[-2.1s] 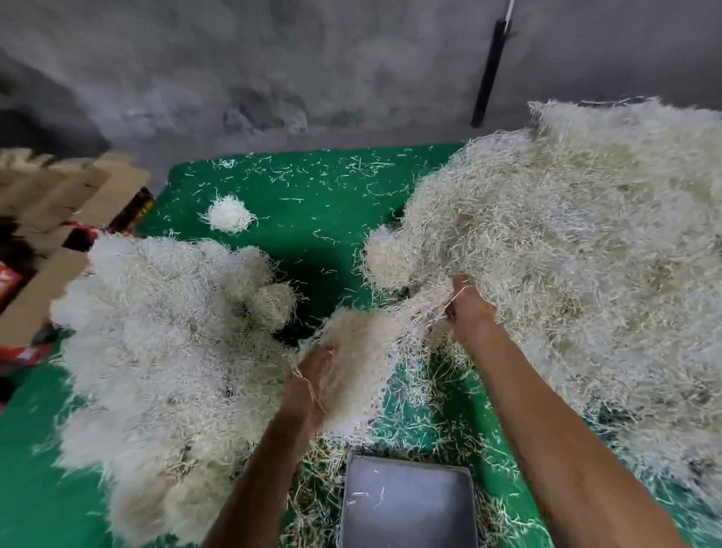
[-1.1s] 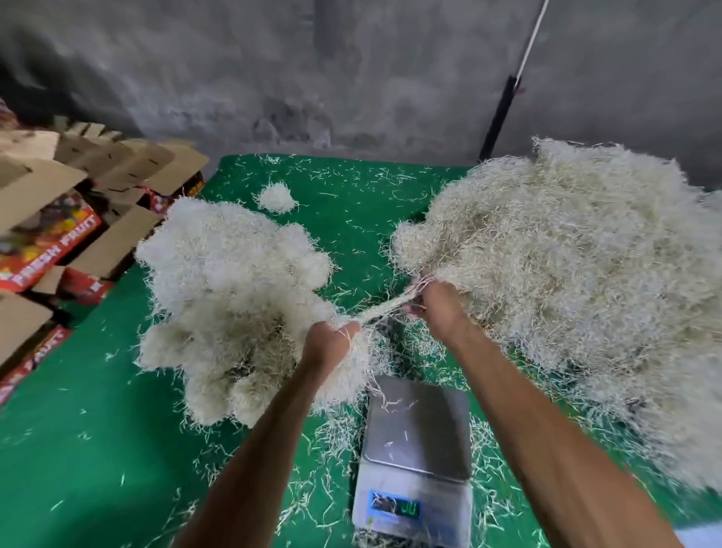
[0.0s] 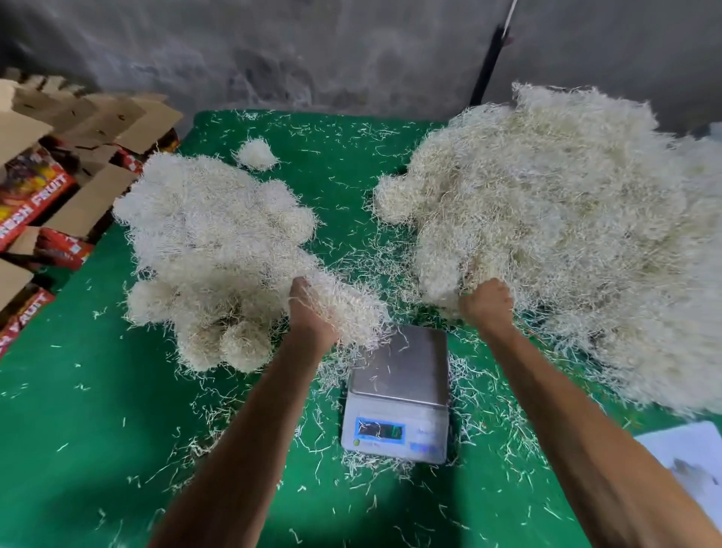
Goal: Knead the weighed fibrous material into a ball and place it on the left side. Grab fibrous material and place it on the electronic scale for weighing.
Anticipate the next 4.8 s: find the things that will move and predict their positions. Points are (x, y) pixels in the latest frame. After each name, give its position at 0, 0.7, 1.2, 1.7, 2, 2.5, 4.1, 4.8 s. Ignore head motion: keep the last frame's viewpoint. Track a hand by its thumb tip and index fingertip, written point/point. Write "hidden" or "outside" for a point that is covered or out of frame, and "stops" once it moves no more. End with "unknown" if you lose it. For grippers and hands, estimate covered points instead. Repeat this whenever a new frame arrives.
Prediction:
clump of pale shredded fibers: (347, 311) (400, 343) (402, 362) (402, 362) (402, 362) (390, 356) (359, 303) (325, 320)
left hand: (314, 286)/(317, 295) (379, 332)/(370, 351) (349, 387)/(335, 376) (333, 382)/(333, 374) (328, 374)/(324, 366) (347, 347)/(342, 350) (348, 304)/(356, 301) (311, 303)/(325, 305)
right hand: (468, 303)/(490, 294) (426, 308)/(437, 309) (460, 341)/(459, 338) (469, 378)/(472, 373) (470, 379)/(475, 371) (425, 333)/(414, 341) (422, 220)/(409, 237) (419, 212)/(417, 221)

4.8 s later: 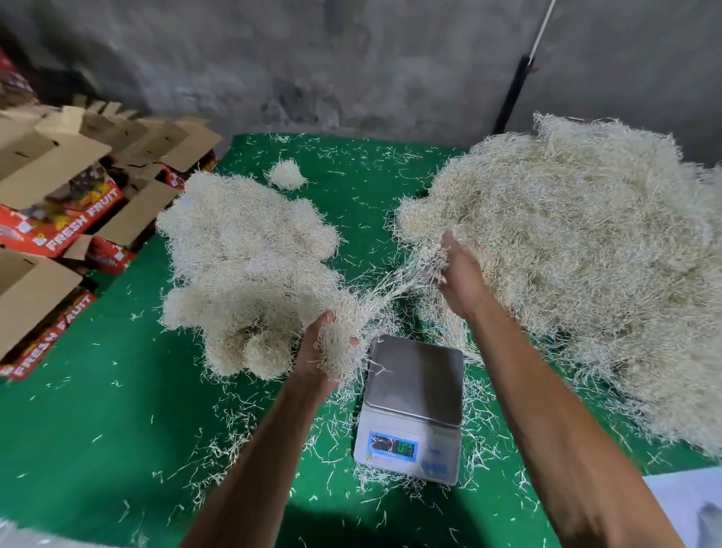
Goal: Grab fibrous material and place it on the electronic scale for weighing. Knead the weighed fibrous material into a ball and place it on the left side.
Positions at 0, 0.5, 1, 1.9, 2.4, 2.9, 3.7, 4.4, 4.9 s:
clump of pale shredded fibers: (344, 333) (334, 342) (324, 351) (392, 352) (414, 367) (411, 371) (397, 371) (297, 325) (283, 326)
small tuft of pale fibers: (429, 260) (419, 260) (425, 278) (493, 349) (505, 409) (497, 407) (482, 409) stops
right hand: (438, 234)/(436, 242) (406, 262)/(413, 264) (436, 270)/(418, 284) (483, 348)/(501, 343) (494, 402)/(496, 410) (524, 398)/(513, 409) (429, 344)/(421, 342) (295, 332)/(290, 308) (265, 314)/(267, 314)

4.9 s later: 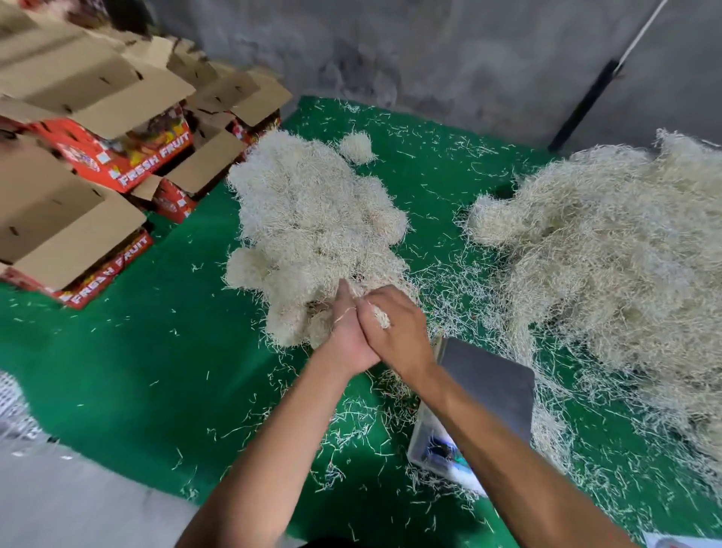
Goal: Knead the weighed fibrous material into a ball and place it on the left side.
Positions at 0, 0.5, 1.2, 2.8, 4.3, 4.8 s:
clump of pale shredded fibers: (370, 313) (321, 197) hidden hidden hidden hidden
clump of pale shredded fibers: hidden hidden hidden (491, 281) (545, 248) (485, 221)
left hand: (353, 285)/(393, 319) (331, 280)/(363, 284) (513, 304)/(506, 305) (484, 257)/(501, 257) (575, 208)/(531, 221) (457, 252)/(443, 248)
right hand: (361, 299)/(358, 298) (335, 152)/(338, 154) (539, 314)/(538, 309) (548, 253)/(532, 292) (600, 243)/(598, 241) (644, 258)/(637, 265)

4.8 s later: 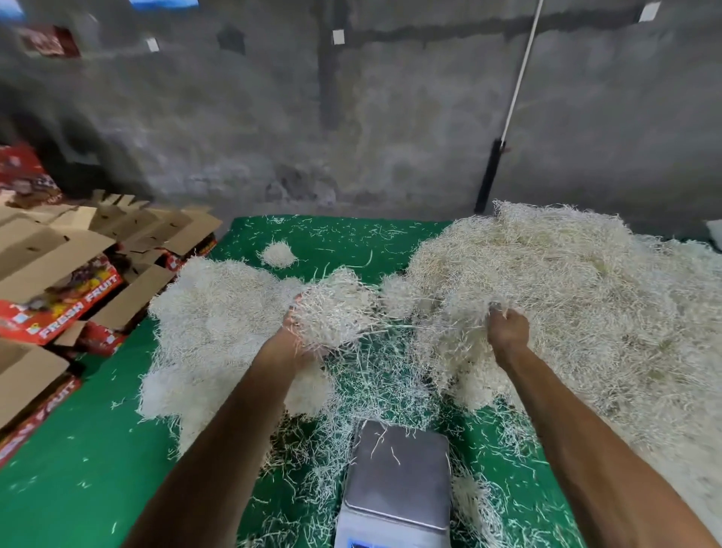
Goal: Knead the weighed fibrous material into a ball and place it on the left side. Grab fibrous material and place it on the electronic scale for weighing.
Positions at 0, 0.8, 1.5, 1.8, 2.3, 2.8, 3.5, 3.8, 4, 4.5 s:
clump of pale shredded fibers: (335, 311) (379, 344) (388, 451) (393, 453) (393, 453) (375, 440) (327, 418) (355, 437) (373, 428) (349, 399)
left hand: (303, 346)/(300, 343) (373, 363)/(348, 329) (320, 461)/(331, 467) (324, 469)/(332, 471) (324, 472)/(334, 475) (311, 463)/(320, 464) (332, 392)/(335, 397) (360, 401)/(347, 394) (364, 401)/(346, 393) (340, 371)/(343, 378)
right hand: (496, 307)/(500, 313) (389, 325)/(400, 316) (381, 455)/(404, 410) (454, 421)/(451, 428) (451, 438)/(459, 435) (350, 440)/(392, 409) (352, 376)/(351, 395) (377, 361)/(386, 387) (403, 336)/(405, 353) (421, 322)/(429, 325)

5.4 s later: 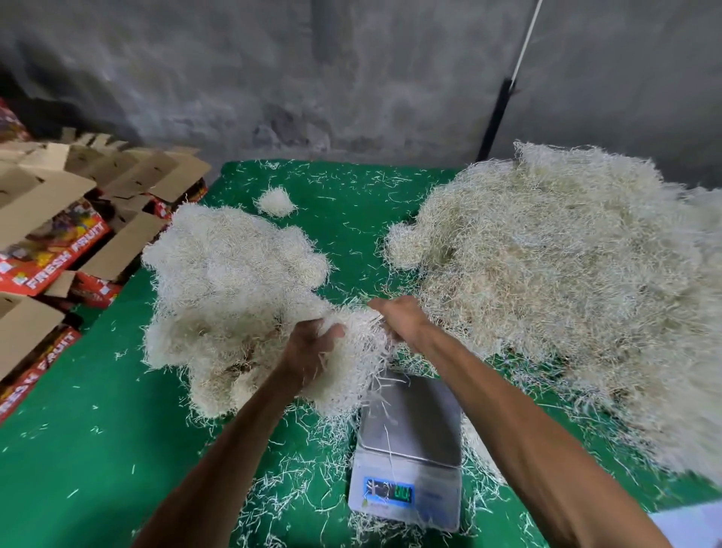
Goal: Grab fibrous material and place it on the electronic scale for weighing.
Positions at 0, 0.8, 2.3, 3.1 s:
clump of pale shredded fibers: (347, 359) (319, 366) (402, 418) (398, 412)
left hand: (335, 333)/(335, 343) (310, 336)/(311, 353) (369, 461)/(333, 401) (329, 393)/(322, 393)
right hand: (370, 305)/(378, 325) (445, 300)/(461, 301) (457, 425)/(473, 413) (452, 388)/(454, 384)

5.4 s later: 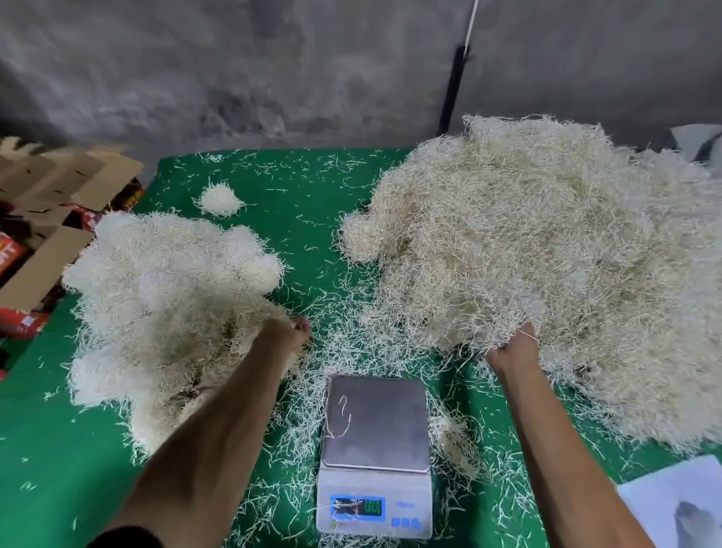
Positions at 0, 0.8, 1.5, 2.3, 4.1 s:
clump of pale shredded fibers: (496, 316) (441, 317) (349, 392) (362, 420) (220, 400)
left hand: (292, 309)/(295, 336) (350, 321)/(350, 322) (350, 419)/(339, 417) (251, 443)/(280, 435) (238, 388)/(260, 385)
right hand: (512, 320)/(504, 325) (474, 301)/(477, 302) (355, 422)/(375, 372) (439, 418)/(416, 405) (198, 397)/(190, 383)

